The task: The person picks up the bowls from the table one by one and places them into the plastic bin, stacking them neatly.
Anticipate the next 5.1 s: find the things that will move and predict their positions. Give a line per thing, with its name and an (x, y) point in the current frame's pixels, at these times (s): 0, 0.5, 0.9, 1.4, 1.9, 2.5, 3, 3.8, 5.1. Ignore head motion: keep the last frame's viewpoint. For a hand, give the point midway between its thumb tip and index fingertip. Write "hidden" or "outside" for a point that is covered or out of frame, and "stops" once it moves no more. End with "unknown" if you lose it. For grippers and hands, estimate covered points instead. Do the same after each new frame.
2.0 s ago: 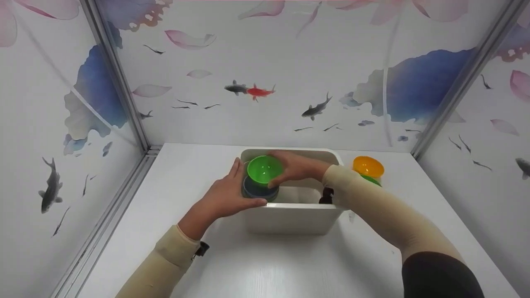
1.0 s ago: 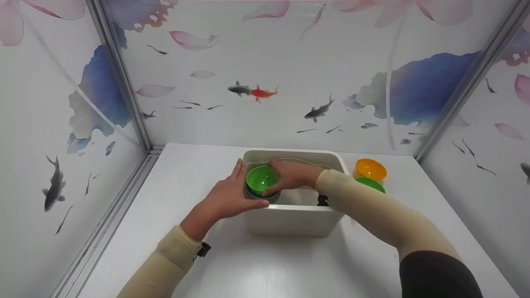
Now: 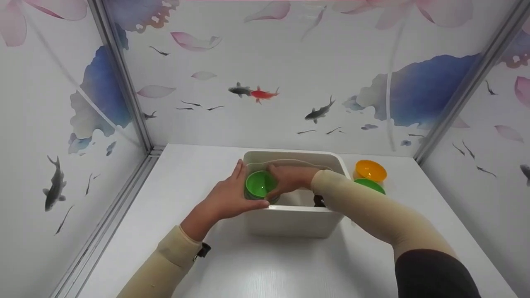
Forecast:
right hand: (269, 187) (271, 188) (276, 184) (298, 158) (329, 156) (363, 165) (381, 178) (379, 187) (372, 191)

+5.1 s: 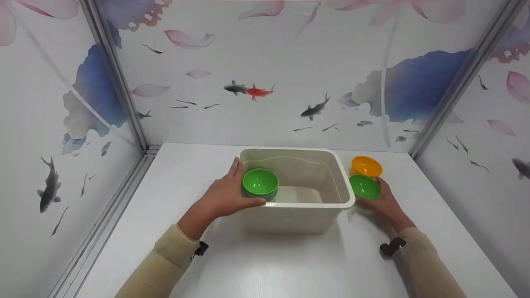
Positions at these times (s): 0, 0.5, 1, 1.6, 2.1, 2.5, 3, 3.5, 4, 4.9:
green plastic bowl: (364, 188) (364, 188) (364, 187) (364, 185) (367, 182) (370, 178) (373, 173) (374, 171) (376, 167) (372, 161)
right hand: (368, 187) (368, 188) (368, 188) (369, 186) (372, 182) (374, 178) (377, 174) (377, 171) (379, 167) (375, 161)

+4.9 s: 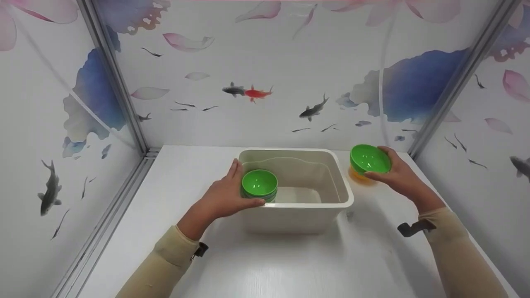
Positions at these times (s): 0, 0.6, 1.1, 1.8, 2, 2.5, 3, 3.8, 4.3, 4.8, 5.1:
green plastic bowl: (369, 161) (360, 156) (350, 155) (332, 156) (327, 156) (315, 155) (308, 153) (290, 151) (279, 151) (270, 156) (266, 159)
right hand: (374, 161) (364, 158) (353, 158) (337, 158) (332, 157) (321, 157) (313, 156) (297, 153) (286, 155) (276, 160) (273, 162)

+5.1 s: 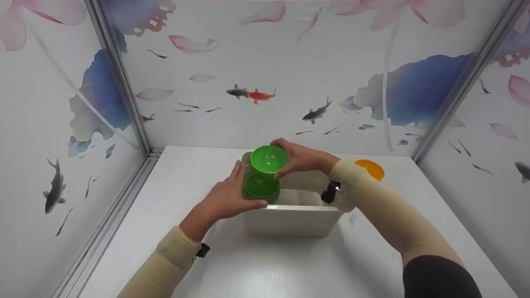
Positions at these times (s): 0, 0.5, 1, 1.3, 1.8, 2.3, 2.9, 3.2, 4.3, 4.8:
green plastic bowl: (269, 161) (265, 169) (262, 177) (261, 178) stops
right hand: (276, 164) (273, 173) (269, 179) (269, 181) (267, 183) (268, 185) (269, 185) (270, 183) (333, 164) (363, 178)

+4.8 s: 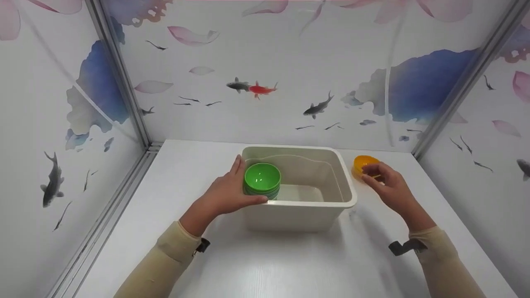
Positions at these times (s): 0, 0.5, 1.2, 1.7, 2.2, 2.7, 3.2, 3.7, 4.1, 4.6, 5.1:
right hand: (364, 174) (369, 173) (382, 168) (380, 167) (376, 168) (375, 167) (372, 167) (372, 169) (374, 168) (374, 167) (371, 165)

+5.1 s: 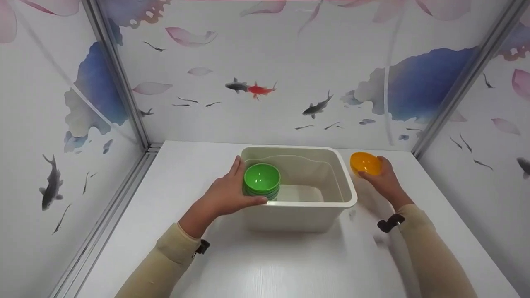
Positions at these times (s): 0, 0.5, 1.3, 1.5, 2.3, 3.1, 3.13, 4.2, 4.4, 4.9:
orange plastic bowl: (366, 165) (369, 161) (369, 157) (367, 157) (348, 154) (319, 155) (318, 155) (296, 154) (294, 152) (281, 153)
right hand: (370, 165) (372, 162) (373, 157) (371, 156) (351, 155) (324, 156) (323, 157) (301, 155) (299, 154) (287, 155)

